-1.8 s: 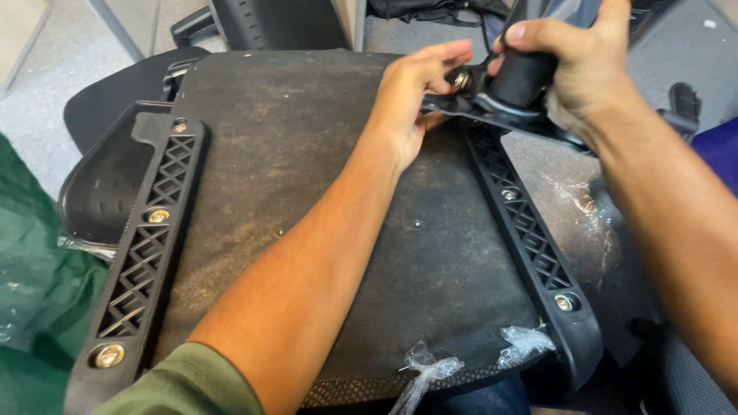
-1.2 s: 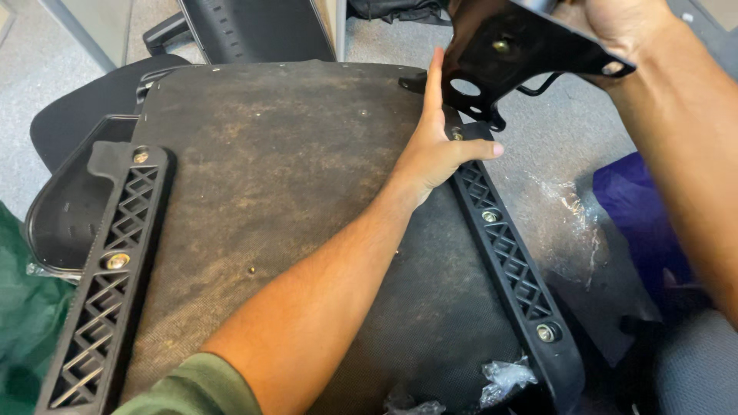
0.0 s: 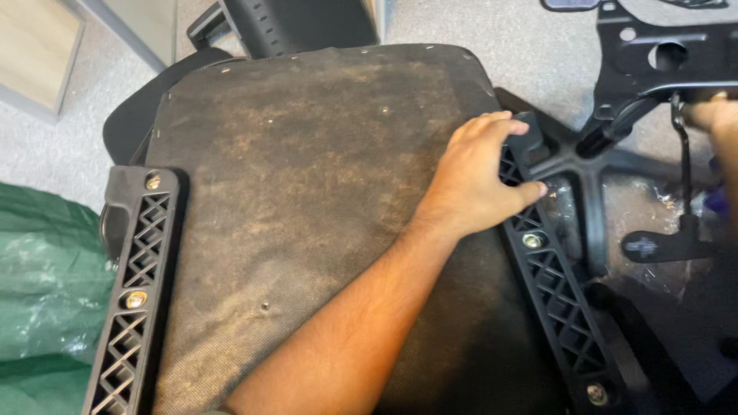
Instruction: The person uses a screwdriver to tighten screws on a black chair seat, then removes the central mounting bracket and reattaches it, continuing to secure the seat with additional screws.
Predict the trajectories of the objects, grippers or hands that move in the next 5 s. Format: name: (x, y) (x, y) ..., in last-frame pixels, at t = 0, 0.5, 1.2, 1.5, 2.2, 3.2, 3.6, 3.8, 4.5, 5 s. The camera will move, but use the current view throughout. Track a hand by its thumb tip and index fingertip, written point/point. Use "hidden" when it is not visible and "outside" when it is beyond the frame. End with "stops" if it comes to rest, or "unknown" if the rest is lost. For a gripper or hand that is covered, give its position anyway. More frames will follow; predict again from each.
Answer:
black chair seat with armrests: (334, 236) (340, 239) (339, 243) (340, 244) (331, 254) (348, 255) (342, 249) (340, 239) (338, 179) (335, 156)
chair base with black metal mounting bracket: (680, 75) (713, 127) (711, 127) (728, 93) (714, 107) outside stops
left hand: (539, 190)/(521, 126) (524, 176)/(523, 137) (521, 169)/(523, 136) (524, 167)/(524, 134) (515, 181)/(502, 105) (203, 274)/(166, 192) (197, 276)/(149, 195) (201, 257)/(150, 183) (208, 186)/(165, 129) (225, 149)/(174, 99)
right hand: (721, 48)/(696, 62) (719, 109)/(692, 120) (631, 123)/(672, 78) (683, 84)/(737, 57) (658, 95)/outside (498, 243)/(542, 176) (497, 221)/(541, 159) (495, 208)/(532, 160) (479, 135)/(514, 100) (470, 112)/(502, 93)

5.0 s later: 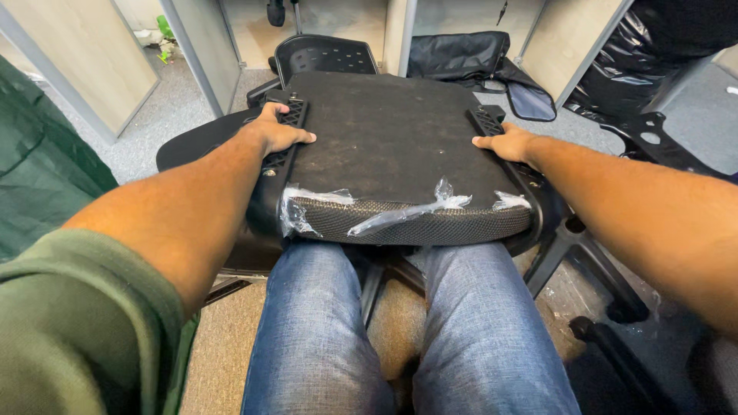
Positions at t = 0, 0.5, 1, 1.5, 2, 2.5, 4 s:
black chair seat with armrests: (390, 150) (397, 146) (373, 179) (387, 190) (377, 187) (386, 167) (417, 170)
left hand: (316, 139)/(286, 109) (314, 152)/(280, 121) (374, 238)/(297, 209) (280, 226)/(271, 209) (233, 199)/(238, 211) (243, 183)/(241, 186) (288, 196)/(287, 197)
right hand: (475, 140)/(494, 136) (468, 123)/(487, 111) (450, 157)/(463, 128) (480, 180)/(525, 145) (496, 162)/(513, 162) (528, 139)/(540, 131) (537, 128)/(554, 123)

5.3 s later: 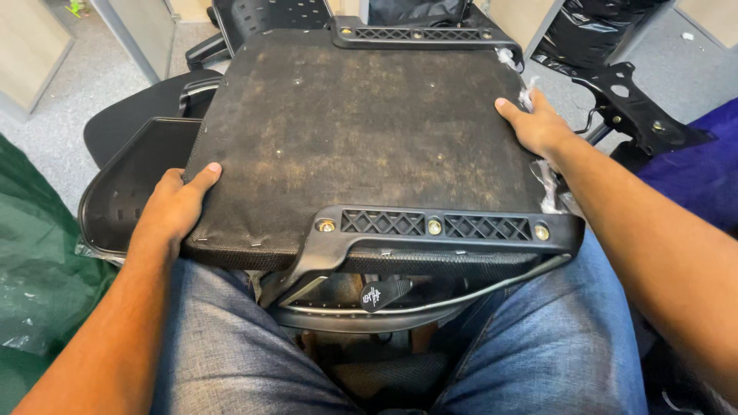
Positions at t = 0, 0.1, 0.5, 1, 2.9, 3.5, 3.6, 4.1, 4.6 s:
black-handled screwdriver: hidden hidden hidden outside hidden (592, 111) (575, 95) (515, 112) (512, 109)
left hand: (214, 167)/(197, 177) (216, 168)/(195, 177) (221, 177)/(192, 153) (384, 213)/(379, 193) (398, 242)/(394, 197) (385, 257)/(379, 181) (386, 256)/(379, 183) (387, 239)/(379, 185) (389, 241)/(382, 196)
right hand: (498, 103)/(532, 90) (503, 108)/(536, 94) (549, 127)/(566, 118) (678, 239)/(677, 213) unknown

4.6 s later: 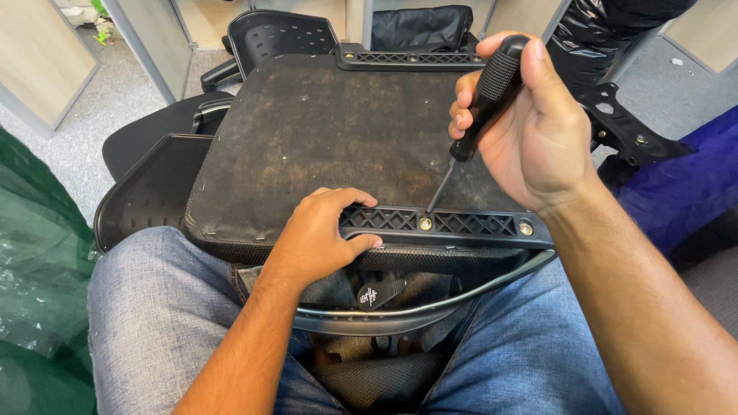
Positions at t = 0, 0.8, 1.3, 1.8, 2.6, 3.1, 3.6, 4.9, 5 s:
black-handled screwdriver: (475, 121) (461, 129) (456, 134) (463, 133) (474, 135) (461, 132) (458, 137) stops
left hand: (379, 244)/(373, 204) (379, 245)/(372, 210) (380, 246)/(374, 209) (403, 218)/(403, 195) (451, 197)/(454, 184) (437, 192)/(446, 176) stops
right hand: (541, 45)/(488, 61) (521, 34)/(462, 68) (501, 45)/(445, 90) (505, 37)/(473, 120) (483, 82)/(497, 41) (469, 68)/(473, 54) (493, 68)/(467, 58) (479, 26)/(472, 94) (479, 33)/(468, 88)

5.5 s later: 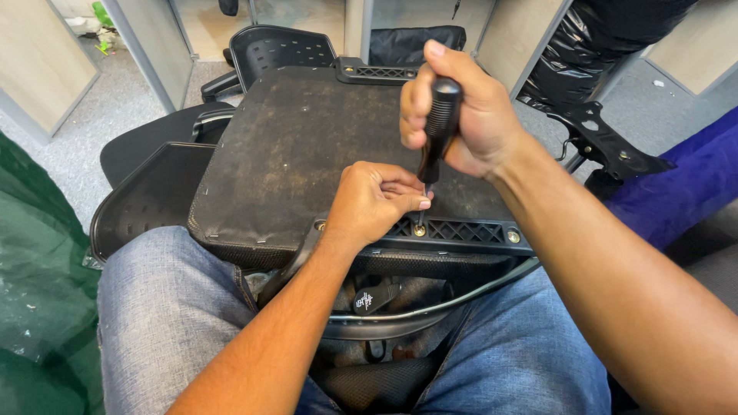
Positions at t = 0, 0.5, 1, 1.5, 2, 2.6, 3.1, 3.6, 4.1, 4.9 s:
black-handled screwdriver: (435, 148) (439, 145) (434, 158) (446, 151) (443, 148) (448, 139) (448, 141) (443, 140) (447, 138) (451, 136)
left hand: (423, 202)/(423, 189) (422, 200)/(422, 185) (427, 206)/(443, 188) (433, 203)/(439, 188) (455, 186)/(459, 161) (446, 167)/(453, 132) (449, 168)/(462, 137) (453, 175)/(461, 146) (444, 172)/(451, 139) (439, 156)/(443, 127)
right hand: (441, 44)/(425, 101) (421, 104)/(432, 66) (446, 121)/(426, 92) (441, 119)/(445, 78) (453, 118)/(435, 80) (476, 88)/(460, 66) (472, 91)/(462, 56) (457, 107)/(456, 60) (452, 103)/(454, 60) (477, 91)/(471, 54)

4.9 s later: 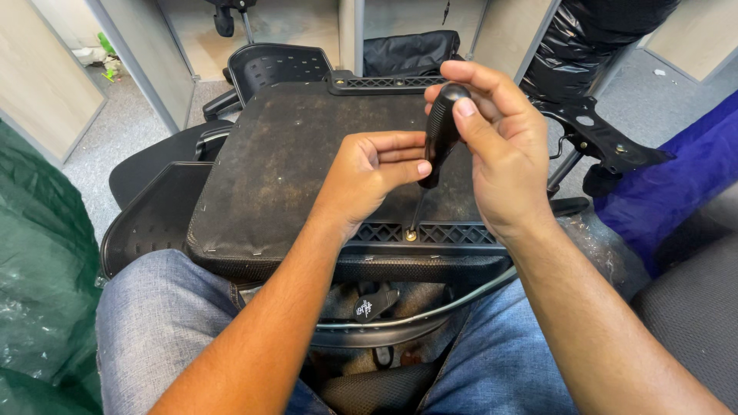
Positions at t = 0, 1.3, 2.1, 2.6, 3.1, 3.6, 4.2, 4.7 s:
black-handled screwdriver: (437, 148) (440, 137) (435, 131) (437, 137) (432, 137) (433, 134) stops
left hand: (427, 167)/(431, 138) (430, 149)/(436, 114) (441, 148)/(439, 115) (436, 143)/(436, 117) (446, 154)/(443, 116) (440, 152)/(420, 125) (432, 158)/(419, 118) (418, 143)/(425, 106)
right hand: (456, 104)/(448, 68) (464, 71)/(449, 48) (441, 67)/(432, 42) (473, 56)/(446, 47) (421, 88)/(418, 55) (422, 93)/(444, 52) (438, 72)/(444, 50) (438, 70)/(437, 52)

